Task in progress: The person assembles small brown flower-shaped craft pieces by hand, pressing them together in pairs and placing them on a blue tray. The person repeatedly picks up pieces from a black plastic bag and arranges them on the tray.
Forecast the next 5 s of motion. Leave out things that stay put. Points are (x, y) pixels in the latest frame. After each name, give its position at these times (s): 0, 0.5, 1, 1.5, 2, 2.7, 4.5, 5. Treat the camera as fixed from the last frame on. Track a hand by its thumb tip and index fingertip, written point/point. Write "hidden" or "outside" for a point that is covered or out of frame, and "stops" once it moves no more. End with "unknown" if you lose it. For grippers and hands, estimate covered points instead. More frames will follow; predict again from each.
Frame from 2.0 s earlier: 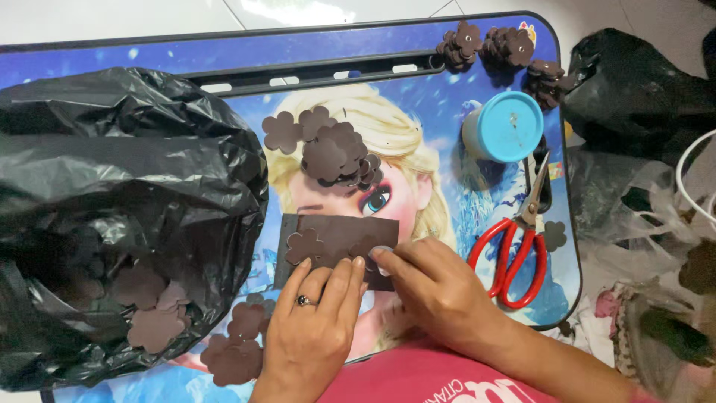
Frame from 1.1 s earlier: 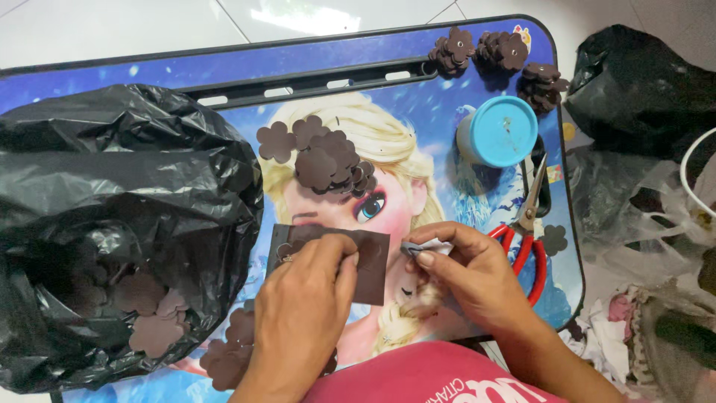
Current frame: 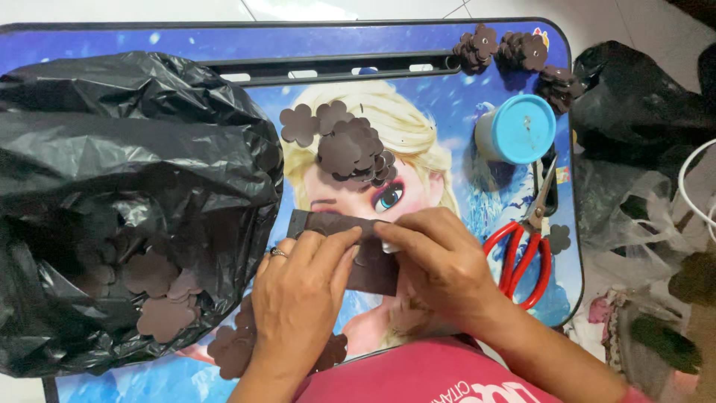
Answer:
small white wiping cloth: (388, 245) (372, 256) (369, 260) (382, 265) (394, 204) (653, 219) hidden (586, 182)
small brown flower cutout: (369, 246) (361, 250) (366, 251) (373, 256) (372, 247) (346, 261) (303, 314) (303, 314)
small brown flower cutout: (313, 237) (313, 237) (313, 237) (313, 237) (313, 237) (313, 237) (313, 237) (311, 218)
left hand: (352, 255)/(352, 233) (345, 257)/(355, 229) (355, 257)/(360, 231) (365, 269)/(360, 235) (366, 266)/(343, 236) (334, 273)/(346, 248) (273, 313)/(265, 292) (301, 234)/(290, 202)
right hand: (401, 248)/(385, 225) (393, 265)/(371, 242) (389, 273)/(367, 250) (409, 277)/(383, 253) (405, 228)/(388, 207) (639, 217)/(656, 203) (568, 166)/(571, 157) (582, 185)/(586, 177)

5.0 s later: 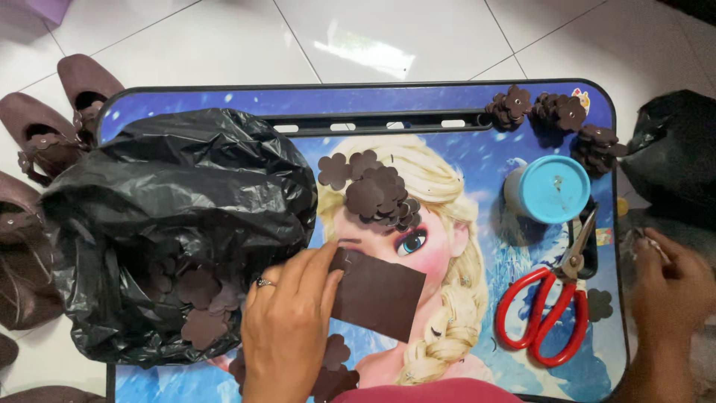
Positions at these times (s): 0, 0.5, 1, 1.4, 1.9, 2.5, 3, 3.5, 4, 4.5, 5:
small white wiping cloth: (651, 245) (686, 343) (379, 272) (414, 275) (397, 265) (418, 300) (425, 294) (427, 272) (394, 316) (411, 312) (422, 313)
brown rectangular sheet: (367, 292) (367, 292) (367, 292) (367, 292) (367, 292) (367, 292) (367, 292) (378, 312) stops
small brown flower cutout: (341, 262) (381, 279) (375, 285) (397, 290) (392, 283) (401, 291) (402, 282) (397, 308) (400, 301) (399, 306) (399, 307)
left hand: (335, 273)/(327, 242) (371, 296)/(367, 265) (380, 327)/(383, 302) (388, 327)/(390, 292) (380, 336)/(389, 295) (375, 341)/(389, 294) (382, 332)/(394, 287) (385, 324)/(385, 295) (389, 290)/(377, 265) (389, 290)/(378, 270) (385, 296)/(387, 273)
right hand: (647, 248)/(652, 239) (675, 339)/(689, 327) (391, 293)/(373, 263) (429, 296)/(417, 270) (418, 290)/(398, 262) (441, 333)/(418, 295) (440, 314)/(426, 288) (442, 284)/(429, 264) (417, 334)/(394, 314) (429, 329)/(410, 308) (434, 330)/(419, 308)

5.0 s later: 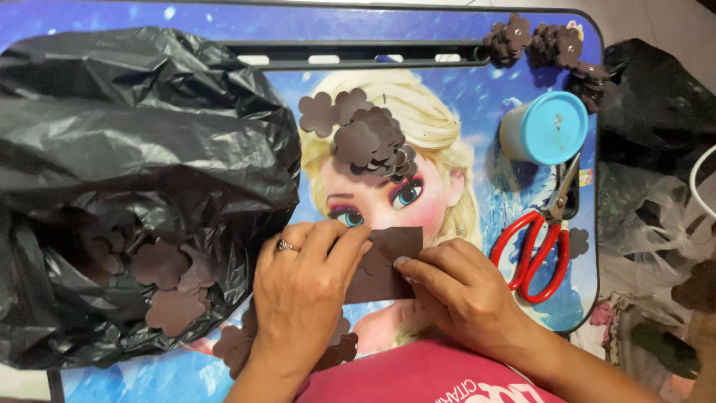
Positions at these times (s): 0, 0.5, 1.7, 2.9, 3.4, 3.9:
small white wiping cloth: (402, 263) (413, 260) (403, 262) (402, 266) (403, 266) (417, 271)
bunch of larger brown flower cutouts: (368, 140) (368, 140) (360, 130) (323, 144) (323, 146) (323, 150)
left hand: (364, 249)/(365, 225) (364, 259)/(357, 232) (354, 157)/(353, 114) (330, 190)/(332, 152) (342, 176)/(358, 141) (337, 271)/(353, 238)
right hand: (413, 279)/(399, 258) (417, 263)/(409, 246) (407, 275)/(410, 255) (407, 281)/(409, 259) (406, 281)/(410, 259) (424, 279)/(422, 257)

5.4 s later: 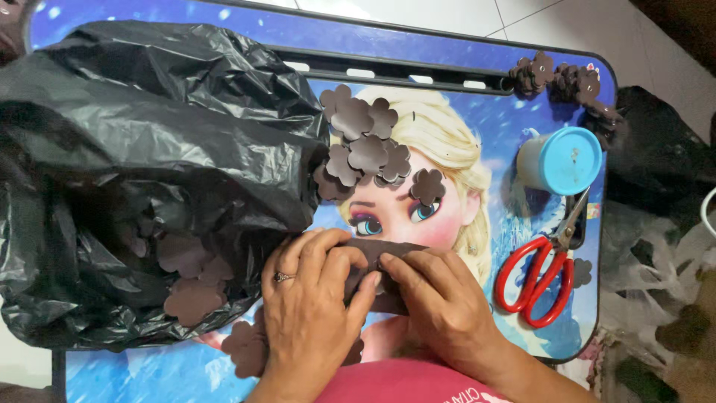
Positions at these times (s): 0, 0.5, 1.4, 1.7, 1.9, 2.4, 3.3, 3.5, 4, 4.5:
small white wiping cloth: (386, 260) (418, 270) (401, 302) (405, 281) (424, 261) (379, 284) (392, 250) (392, 259) (405, 267) (416, 257)
brown rectangular sheet: (371, 275) (378, 273) (378, 273) (374, 267) (380, 264) stops
small brown flower cutout: (375, 276) (394, 272) (392, 273) (382, 266) (387, 265) (387, 260) (382, 258) (379, 263) (383, 265) (353, 323)
left hand: (373, 277)/(357, 262) (380, 280)/(377, 258) (379, 273)/(380, 241) (368, 278)/(354, 270) (368, 294)/(356, 287) (383, 254)/(367, 244) (379, 278)/(373, 241) (381, 274)/(370, 245) (376, 267)/(372, 257) (344, 312)/(333, 279)
right hand: (405, 278)/(391, 252) (428, 288)/(421, 265) (410, 327)/(400, 303) (409, 296)/(404, 273) (431, 277)/(426, 257) (402, 313)/(382, 282) (409, 269)/(399, 247) (413, 291)/(395, 257) (419, 287)/(410, 266) (424, 267)/(415, 248)

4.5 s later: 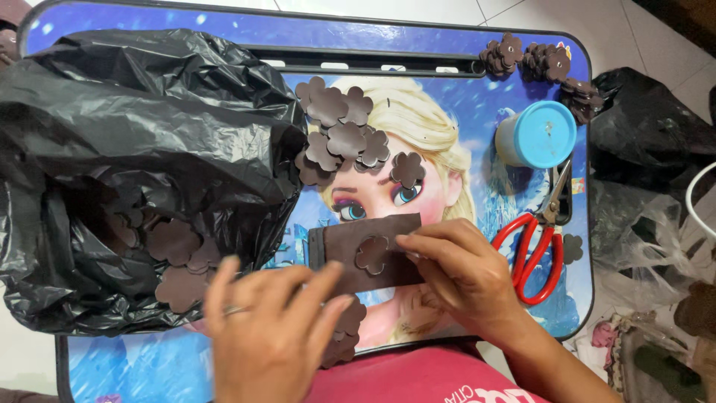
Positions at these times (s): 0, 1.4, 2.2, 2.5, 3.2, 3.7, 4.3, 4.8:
small white wiping cloth: (407, 247) (396, 283) (386, 256) (407, 281) (399, 257) (383, 252) (358, 250) (376, 252)
brown rectangular sheet: (367, 254) (367, 254) (377, 237) (381, 236) (381, 236) (363, 240) stops
small brown flower cutout: (374, 255) (381, 256) (379, 260) (382, 265) (380, 263) (354, 298) hidden hidden
small brown flower cutout: hidden hidden hidden (377, 248) (377, 248) (372, 254) (363, 260) (373, 252)
left hand: (339, 304)/(327, 272) (372, 269)/(369, 237) (369, 262)/(350, 245) (371, 262)/(350, 245) (370, 261)/(367, 248) (337, 309)/(344, 273) (363, 307)/(366, 285) (367, 307)/(368, 269)
right hand: (416, 256)/(406, 238) (412, 306)/(399, 278) (405, 279)/(383, 249) (420, 298)/(406, 274) (414, 275)/(403, 254) (399, 265)/(388, 250) (381, 263)/(362, 247) (396, 266)/(378, 245)

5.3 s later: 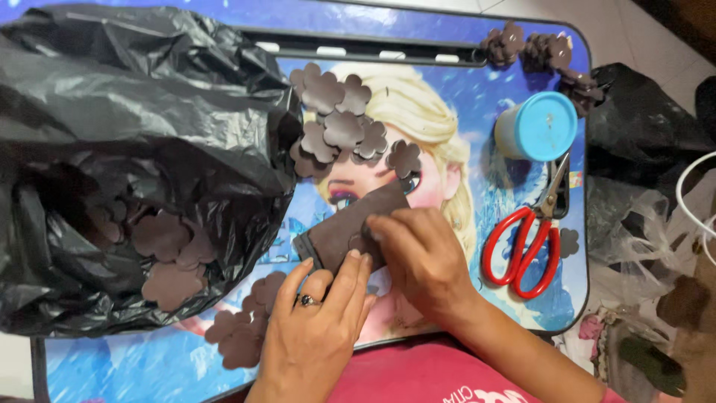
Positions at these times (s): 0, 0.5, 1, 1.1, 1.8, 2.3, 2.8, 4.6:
small white wiping cloth: (379, 246) (389, 246) (361, 266) (372, 265) (419, 246) (382, 236) (359, 199) hidden
brown rectangular sheet: (358, 232) (358, 232) (372, 234) (368, 234) (368, 234) (366, 237) (367, 237) (279, 271)
small brown flower cutout: (365, 244) (363, 246) (371, 249) (370, 248) (370, 238) (364, 228) (364, 224) (285, 277)
left hand: (369, 297)/(363, 259) (349, 251)/(347, 237) (359, 234)/(343, 218) (361, 234)/(343, 216) (362, 231)/(359, 216) (366, 281)/(356, 248) (366, 284)/(359, 249) unknown
right hand: (384, 239)/(375, 220) (401, 257)/(390, 238) (389, 295)/(363, 263) (397, 287)/(375, 263) (431, 258)/(416, 236) (390, 238)/(378, 221) (376, 210)/(360, 189) (549, 172)/(552, 167)

